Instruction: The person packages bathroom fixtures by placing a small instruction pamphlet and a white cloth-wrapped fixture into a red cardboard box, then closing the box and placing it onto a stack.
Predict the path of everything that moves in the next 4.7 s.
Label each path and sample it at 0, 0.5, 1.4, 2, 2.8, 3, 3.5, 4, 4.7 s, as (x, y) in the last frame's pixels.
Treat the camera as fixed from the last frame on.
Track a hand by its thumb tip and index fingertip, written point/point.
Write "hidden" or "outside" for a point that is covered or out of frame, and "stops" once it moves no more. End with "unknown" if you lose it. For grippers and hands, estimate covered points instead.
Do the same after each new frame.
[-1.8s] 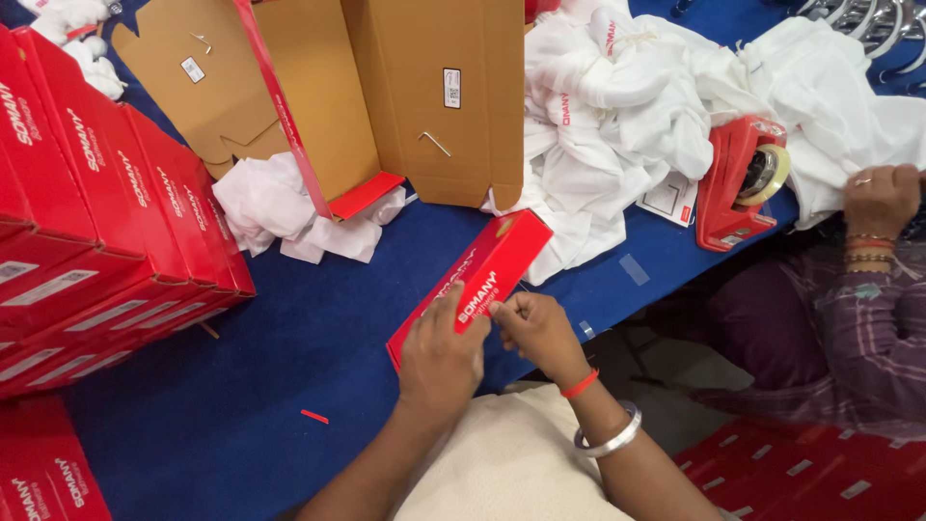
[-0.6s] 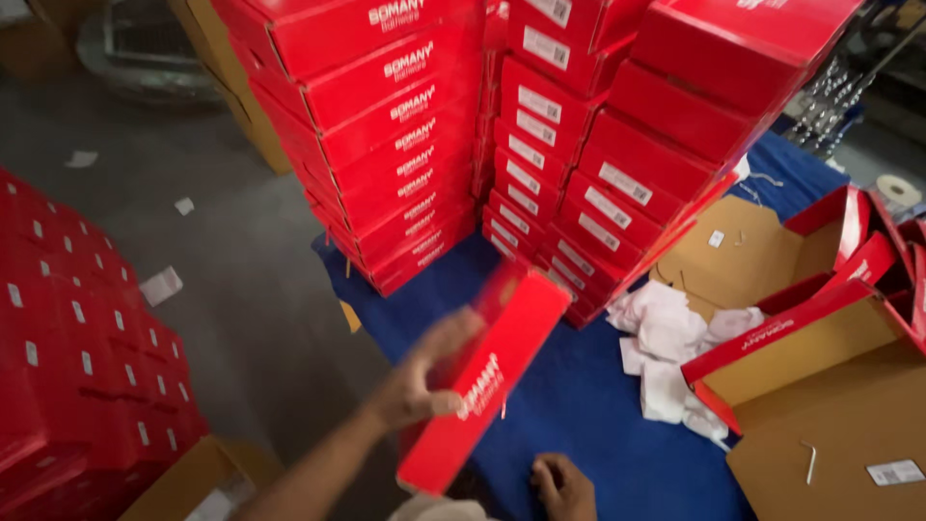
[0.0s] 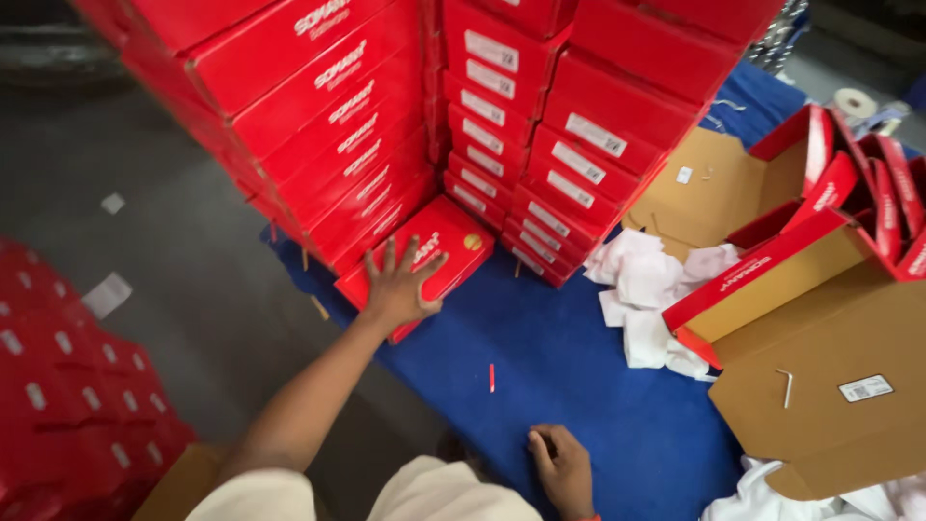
red Somany cardboard box: (420, 263) (430, 266) (446, 271) stops
red Somany cardboard box: (810, 333) (810, 333) (749, 379) (657, 450) (669, 447) stops
white instruction pamphlet: outside outside outside outside (617, 435) (634, 437) (658, 464) stops
white cloth-wrapped fixture: hidden hidden hidden hidden hidden hidden outside outside (629, 456)
small white packet: hidden hidden hidden hidden (628, 267) (590, 290) (550, 354) (508, 367) (502, 366)
left hand: (440, 306)/(444, 252) (443, 303)/(450, 251) (706, 501)/(733, 506) (582, 478)/(594, 441) (632, 325)/(650, 303) (608, 327)/(611, 312) (568, 364)/(578, 332) (502, 383)/(510, 346) (502, 384)/(512, 349)
right hand: (535, 436)/(537, 433) (544, 467)/(545, 460) outside outside (611, 495)/(617, 495) (621, 500)/(634, 497) outside/(718, 520) outside (610, 497)/(616, 455)

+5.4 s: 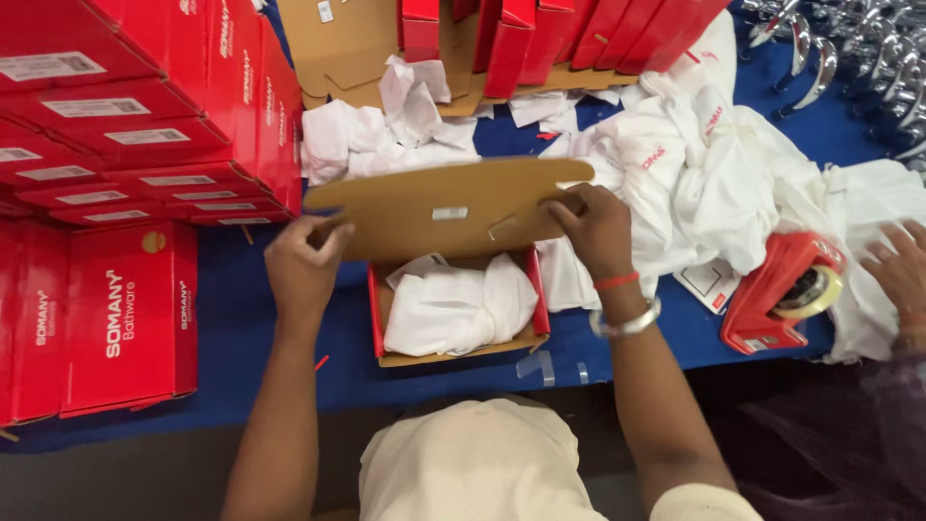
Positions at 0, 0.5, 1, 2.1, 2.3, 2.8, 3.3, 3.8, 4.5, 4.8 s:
red Somany cardboard box: (456, 268) (465, 344) (477, 261) (497, 234) (488, 287) (446, 293) (451, 291) (454, 286) (457, 288) (465, 287)
left hand: (350, 227)/(319, 222) (383, 388)/(387, 357) (377, 252)/(367, 239) (428, 270)/(460, 220) (419, 329)/(454, 283) (406, 322)/(444, 288) (408, 317)/(446, 286) (405, 316)/(447, 282) (409, 319)/(448, 281) (418, 319)/(458, 276)
right hand: (546, 202)/(571, 190) (545, 392)/(542, 347) (575, 249)/(581, 228) (538, 272)/(537, 217) (539, 318)/(537, 278) (812, 341)/(794, 348) (818, 346)/(799, 345) (815, 320)/(836, 291) (818, 355)/(810, 356) (819, 371)/(801, 367)

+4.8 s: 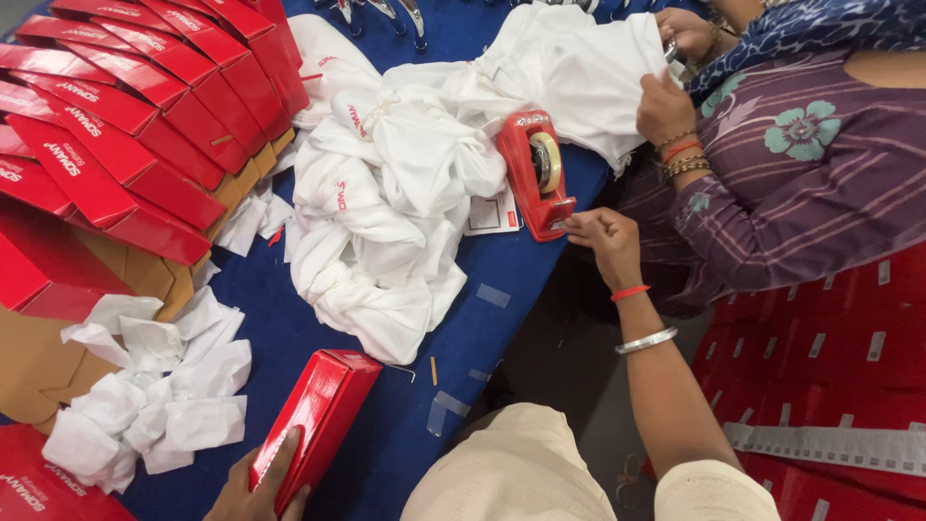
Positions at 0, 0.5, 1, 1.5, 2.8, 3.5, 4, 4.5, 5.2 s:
red Somany cardboard box: (314, 427) (317, 427) (320, 428) (322, 427) (347, 397) outside outside outside outside
red Somany cardboard box: (51, 289) (51, 289) (51, 289) (51, 289) (51, 289) (51, 289) (51, 289) (51, 289) outside
left hand: (307, 492)/(295, 430) (309, 495)/(298, 429) (313, 495)/(304, 423) (317, 497)/(308, 426) (329, 444)/(290, 427) outside outside outside outside
right hand: (581, 213)/(574, 218) (573, 207)/(571, 211) (581, 207)/(573, 211) (554, 214)/(551, 216) (357, 430)/(387, 440) (314, 503)/(316, 487) outside (333, 501)/(332, 489) (399, 437)/(401, 434)

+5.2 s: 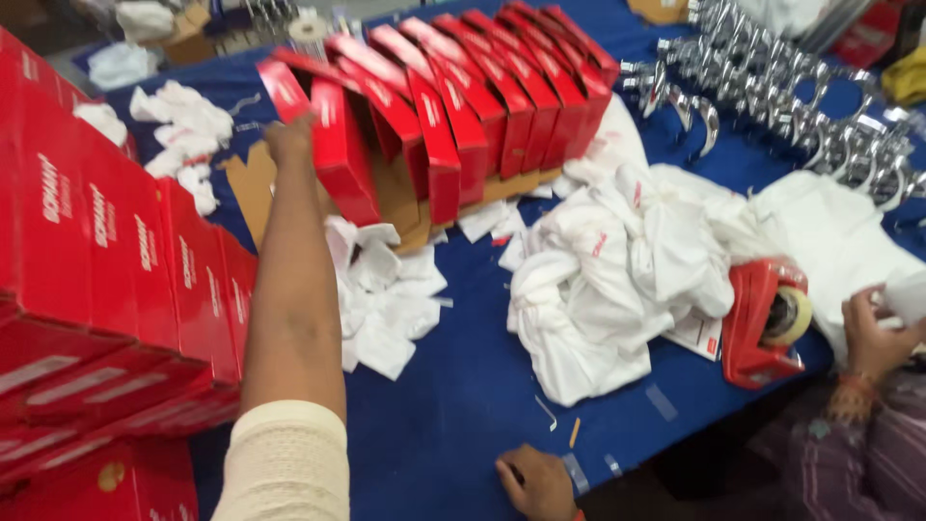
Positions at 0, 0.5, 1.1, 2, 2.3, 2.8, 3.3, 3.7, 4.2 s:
red Somany cardboard box: (307, 152) (353, 246) (424, 394) (419, 411) stops
white instruction pamphlet: (697, 333) (697, 333) (673, 310) (675, 428) (505, 430) (423, 489) (423, 489) (423, 489) hidden
white cloth-wrapped fixture: hidden hidden hidden hidden hidden (671, 251) (583, 240) (420, 470) (420, 486)
small white packet: hidden hidden hidden (296, 349) (288, 441) (392, 514) (381, 513) outside hidden
right hand: (499, 469)/(502, 467) (508, 446)/(509, 444) (674, 319)/(676, 324) (695, 430)/(700, 426) (528, 469)/(515, 448) (504, 399)/(505, 361) (585, 268)/(608, 238) (462, 462)/(440, 458) (495, 410)/(504, 392)

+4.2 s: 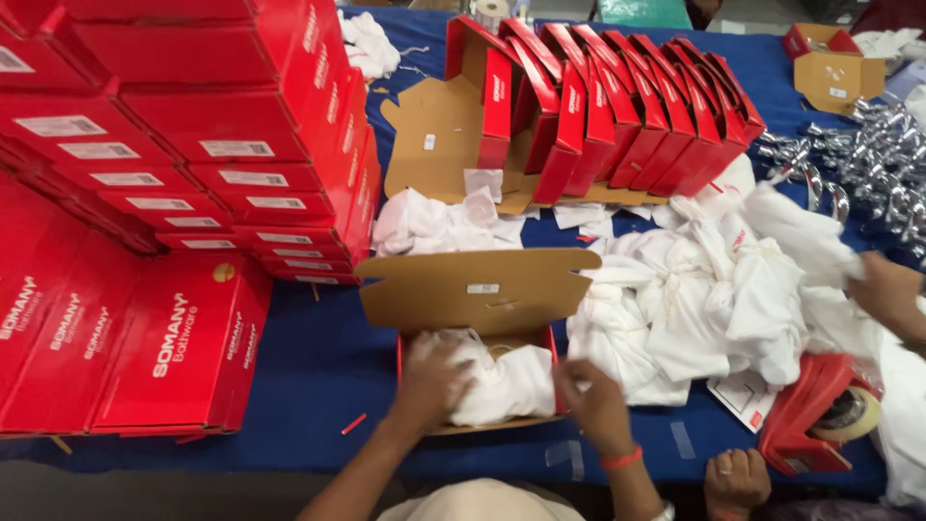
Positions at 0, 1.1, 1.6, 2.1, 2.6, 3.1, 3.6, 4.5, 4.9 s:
red Somany cardboard box: (477, 340) (494, 413) (520, 321) (500, 390) (507, 338) (500, 331) (545, 320) (482, 364) (488, 358)
left hand: (467, 377)/(464, 354) (414, 446)/(416, 414) (433, 328)/(435, 315) (413, 393)/(418, 375) (437, 323)/(416, 288) (479, 323)/(494, 274) (491, 346)/(537, 322) (439, 389)/(480, 363) (449, 386)/(489, 358)
right hand: (554, 373)/(566, 361) (570, 454)/(566, 408) (601, 372)/(607, 346) (596, 399)/(603, 379) (606, 351)/(606, 307) (590, 368)/(601, 336) (592, 359)/(603, 317) (858, 457)/(840, 458) (838, 460)/(817, 456)

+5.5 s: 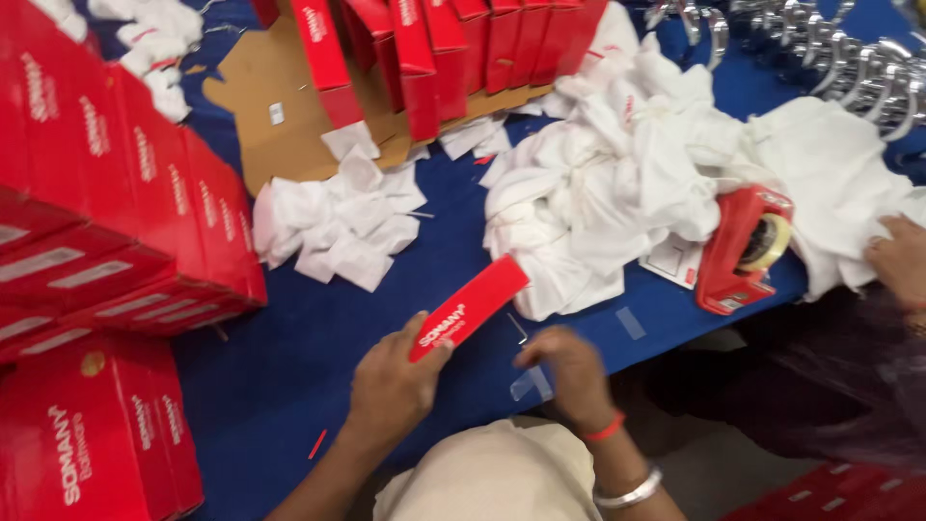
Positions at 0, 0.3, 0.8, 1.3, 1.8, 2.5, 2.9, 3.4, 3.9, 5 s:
red Somany cardboard box: (463, 311) (455, 322) (466, 315) (423, 361) (129, 466) outside outside (50, 427) stops
red Somany cardboard box: (304, 87) (304, 87) (304, 87) (304, 87) (304, 87) (304, 87) (304, 87) (304, 87) (271, 28) (481, 325)
left hand: (435, 360)/(445, 341) (444, 372)/(452, 354) (456, 353)/(426, 309) (404, 358)/(424, 316) (201, 486)/(126, 432) (80, 474)/(9, 421) (87, 457)/(22, 416) (332, 174)/(322, 170) outside (385, 348)/(389, 299)
right hand: (553, 345)/(531, 358) (479, 346)/(472, 364) (470, 337)/(475, 361) (443, 359)/(439, 353) (381, 404)/(377, 398) (450, 347)/(441, 338) (544, 321)/(538, 306) (600, 366)/(597, 347) (574, 381)/(577, 360) (654, 287)/(665, 289)

